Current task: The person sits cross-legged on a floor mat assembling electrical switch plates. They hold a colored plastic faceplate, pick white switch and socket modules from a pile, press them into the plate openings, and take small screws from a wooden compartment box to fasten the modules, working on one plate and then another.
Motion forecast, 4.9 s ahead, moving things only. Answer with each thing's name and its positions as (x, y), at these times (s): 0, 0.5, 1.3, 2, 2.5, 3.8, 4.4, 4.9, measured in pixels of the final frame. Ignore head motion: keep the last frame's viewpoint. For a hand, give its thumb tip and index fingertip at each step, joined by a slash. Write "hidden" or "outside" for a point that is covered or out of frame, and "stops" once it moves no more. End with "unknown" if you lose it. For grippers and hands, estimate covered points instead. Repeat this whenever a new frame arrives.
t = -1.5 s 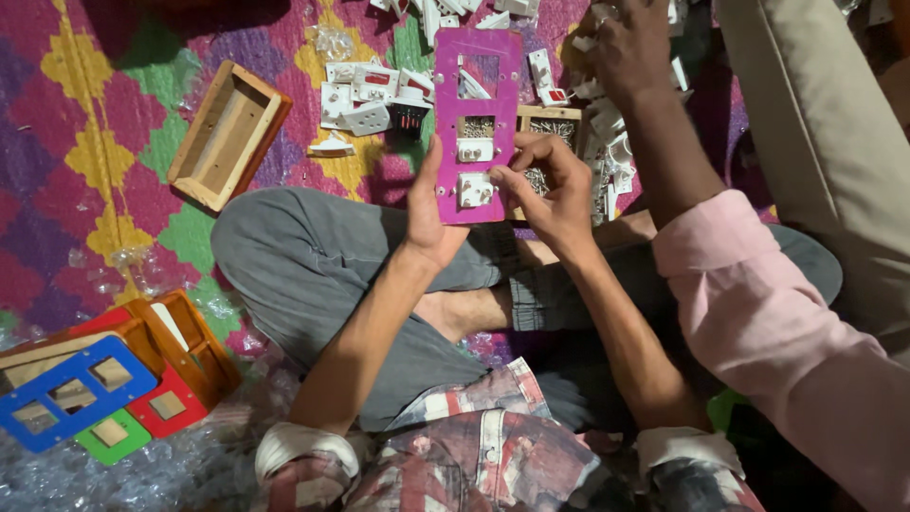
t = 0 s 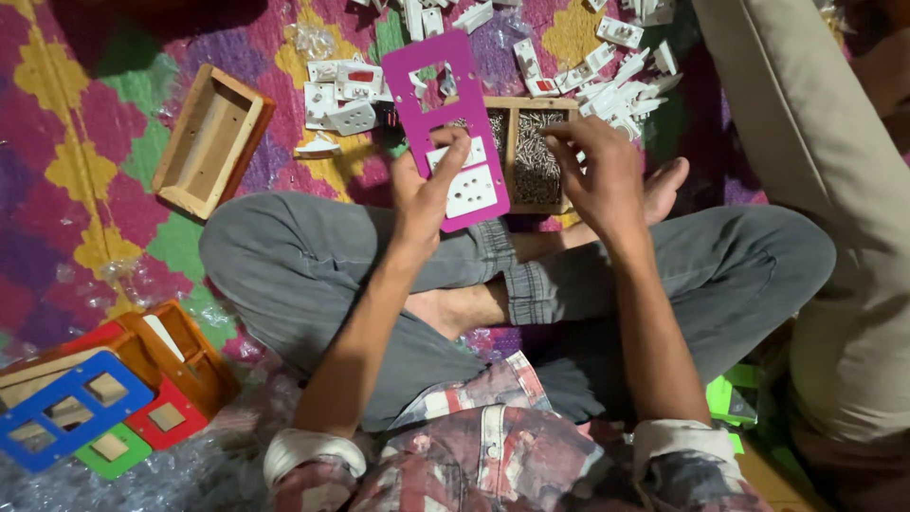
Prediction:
magenta switch faceplate with white modules: (445, 131) (439, 133) (466, 138) (480, 140) (434, 122) (395, 110) (422, 119) (426, 121)
left hand: (462, 146)/(466, 140) (462, 148)/(463, 141) (485, 158)/(479, 144) (493, 165)/(485, 151) (438, 132)/(436, 117) (368, 123)/(421, 84) (393, 136)/(443, 96) (395, 139)/(446, 103)
right hand: (549, 149)/(544, 135) (535, 170)/(534, 165) (504, 165)/(507, 162) (498, 169)/(512, 163) (487, 176)/(482, 172) (476, 196)/(468, 174) (486, 188)/(477, 166) (484, 192)/(471, 164)

